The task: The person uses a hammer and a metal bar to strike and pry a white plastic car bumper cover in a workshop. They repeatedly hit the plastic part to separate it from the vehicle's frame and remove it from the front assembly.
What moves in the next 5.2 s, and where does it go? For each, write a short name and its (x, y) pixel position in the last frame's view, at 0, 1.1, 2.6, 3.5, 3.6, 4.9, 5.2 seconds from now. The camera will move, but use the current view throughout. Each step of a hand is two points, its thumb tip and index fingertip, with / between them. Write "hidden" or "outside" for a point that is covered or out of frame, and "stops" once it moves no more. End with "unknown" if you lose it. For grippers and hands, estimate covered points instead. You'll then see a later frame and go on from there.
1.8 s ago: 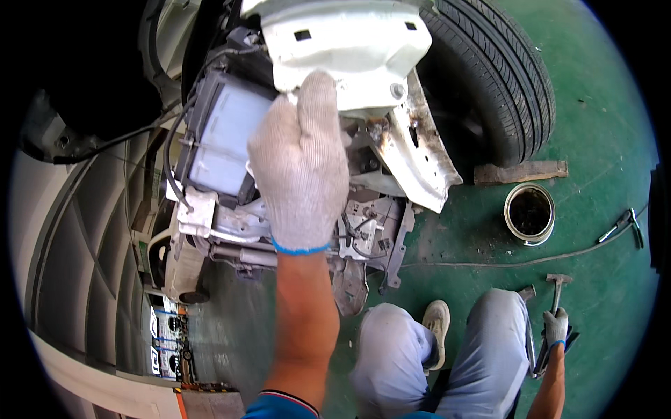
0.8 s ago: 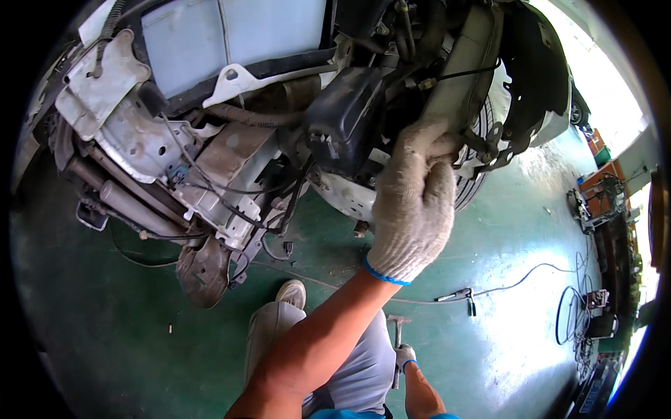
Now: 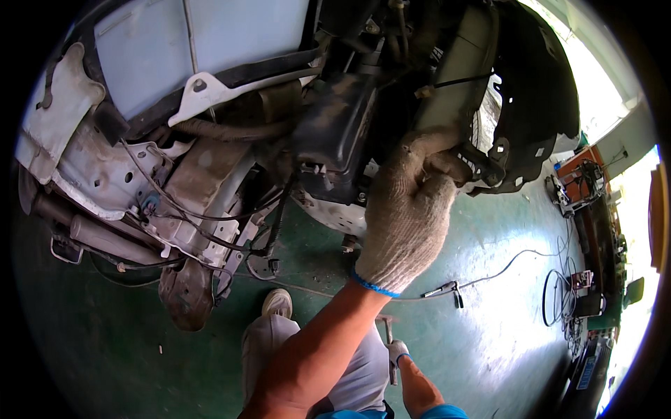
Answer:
curved-head body hammer: (390, 339) (371, 335) (377, 330) (359, 348) (366, 355) (480, 416) (583, 318)
block-head sledge hammer: (379, 340) (379, 340) (379, 340) (379, 340) (379, 340) outside outside
left hand: (445, 181)/(452, 142) (440, 197)/(438, 138) (443, 189)/(442, 145) (430, 187)/(439, 159) (439, 186)/(465, 151) (420, 385)/(419, 401) (445, 383)/(436, 398)
right hand: (380, 345)/(387, 348) (359, 346)/(367, 346) (367, 350)/(371, 354) (354, 362)/(360, 362) (355, 369)/(360, 368) outside (568, 354)/(566, 349)

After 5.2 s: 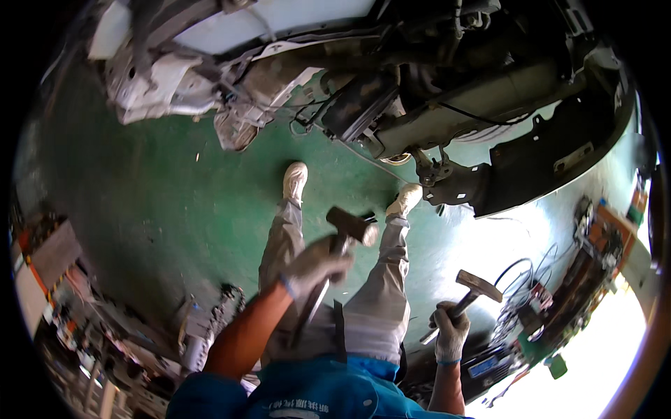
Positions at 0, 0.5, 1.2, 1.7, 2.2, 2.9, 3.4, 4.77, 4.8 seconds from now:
curved-head body hammer: (461, 304) (524, 303) (519, 290) (534, 198) (495, 177) (558, 70) (492, 169) (475, 184) (474, 185)
block-head sledge hammer: (330, 267) (462, 228) (511, 198) (511, 197) (509, 213) (506, 219) (509, 226) stops
left hand: (357, 251)/(350, 256) (451, 213)/(454, 226) (475, 195)/(473, 210) (483, 193)/(480, 210) (484, 200)/(482, 210) (482, 203)/(480, 212) (491, 212)/(486, 223) (477, 205)/(478, 217) (477, 205)/(478, 216)
right hand: (436, 311)/(438, 306) (512, 331)/(499, 286) (507, 334)/(487, 289) (541, 245)/(531, 215) (523, 228)/(501, 165) (613, 204)/(599, 166) (530, 246)/(511, 176) (517, 243)/(496, 178) (517, 243)/(496, 178)

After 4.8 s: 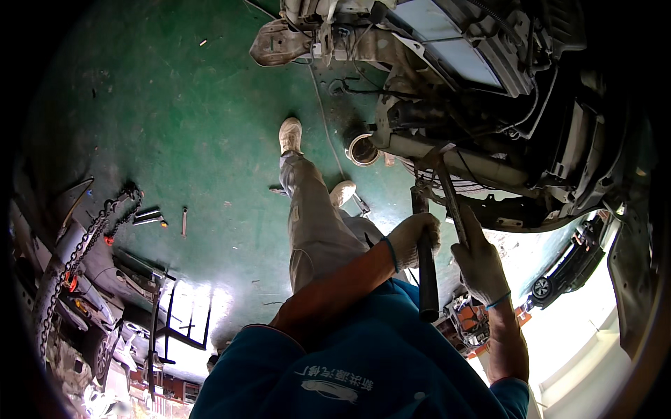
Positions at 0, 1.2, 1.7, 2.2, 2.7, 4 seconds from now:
curved-head body hammer: (451, 201) (474, 195) (451, 200) (489, 278) (340, 277) (299, 205)
block-head sledge hammer: (425, 249) (430, 250) (418, 252) (375, 241) (323, 216) (307, 191)
left hand: (435, 217)/(434, 224) (442, 227)/(435, 233) (430, 219)/(427, 225) (389, 217)/(385, 222) (343, 213)/(337, 222) (418, 158)/(425, 142)
right hand: (460, 248)/(466, 204) (479, 250)/(483, 210) (463, 247)/(468, 207) (441, 295)/(453, 280) (323, 277)/(327, 260) (290, 201)/(291, 203)

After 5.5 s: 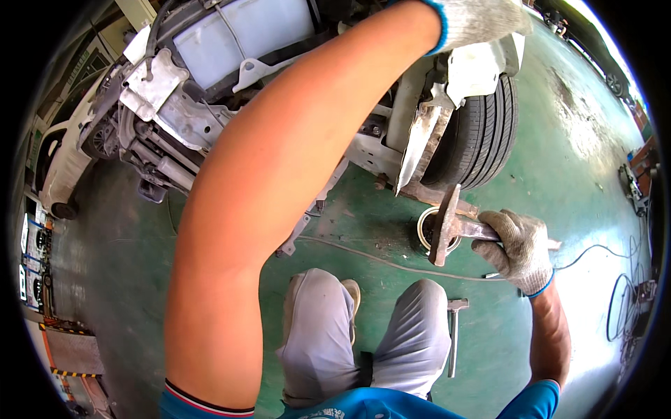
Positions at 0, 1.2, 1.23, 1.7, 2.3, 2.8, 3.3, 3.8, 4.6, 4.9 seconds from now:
curved-head body hammer: (480, 230) (505, 148) (502, 151) (508, 189) (473, 319) (360, 113) (400, 71) (390, 60) outside (410, 7)
left hand: (508, 19)/(508, 23) (533, 29)/(530, 21) (532, 27)/(529, 19) (539, 41)/(535, 37) (368, 96)/(367, 75) (385, 62)/(390, 83) (376, 62)/(354, 69) (365, 52)/(352, 52) (385, 3)/(362, 12) outside/(364, 2)
right hand: (478, 248)/(489, 219) (505, 166)/(519, 131) (501, 169)/(516, 132) (509, 205)/(515, 172) (468, 350)/(474, 321) (217, 213)/(287, 223) (198, 160)/(247, 175) (288, 317)/(306, 314) (267, 316)/(282, 314) (274, 319)/(287, 317)

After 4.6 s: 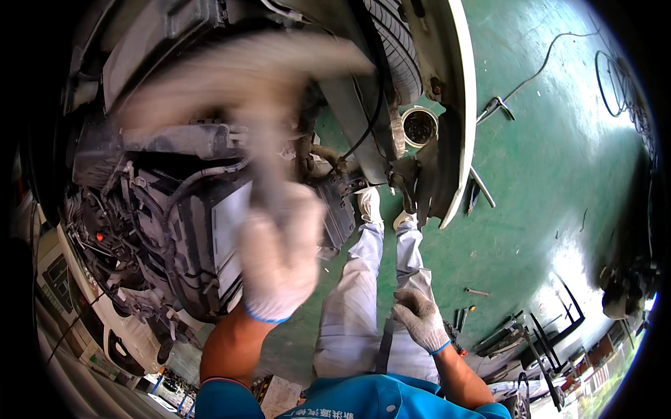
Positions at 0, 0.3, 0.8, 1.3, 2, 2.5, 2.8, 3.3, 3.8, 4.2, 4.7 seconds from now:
curved-head body hammer: (269, 173) (332, 158) (322, 141) (238, 149) (358, 188) (355, 181) (360, 204) (229, 173) (317, 187) (191, 207) (350, 211)
left hand: (334, 212)/(320, 218) (328, 206)/(312, 212) (328, 204)/(319, 204) (329, 216)/(315, 218) (347, 240)/(328, 238) (349, 233)/(324, 232) (337, 246)/(315, 237) (331, 238)/(307, 234) (325, 239)/(309, 239) (315, 240)/(302, 247) (321, 250)/(305, 249)
right hand: (397, 310)/(396, 299) (400, 309)/(399, 298) (401, 305)/(401, 295) (399, 305)/(398, 295) (402, 302)/(401, 292) (404, 303)/(403, 294) (404, 303)/(404, 293) stops

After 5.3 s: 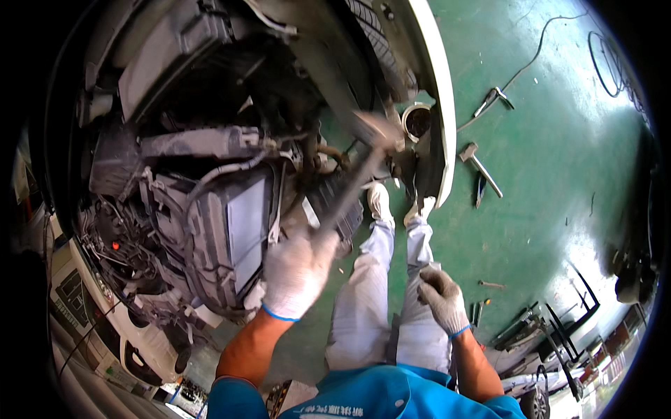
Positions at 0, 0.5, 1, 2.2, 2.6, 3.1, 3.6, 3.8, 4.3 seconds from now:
curved-head body hammer: (351, 189) (329, 182) (285, 214) (441, 185) (423, 181) (414, 219) (414, 235) (426, 186) (425, 182)
left hand: (328, 234)/(313, 236) (316, 238)/(309, 236) (341, 267)/(336, 273) (430, 173)/(430, 147) (438, 151)/(443, 136) (442, 151)/(446, 146) (442, 151)/(448, 148) (448, 155)/(456, 152) (434, 145)/(431, 126)
right hand: (421, 287)/(420, 279) (421, 288)/(420, 279) (413, 295)/(414, 277) (445, 193)/(446, 178) (433, 187)/(434, 175) (428, 221)/(428, 213) (426, 236)/(428, 226) (434, 211)/(436, 200) (433, 202)/(439, 186)

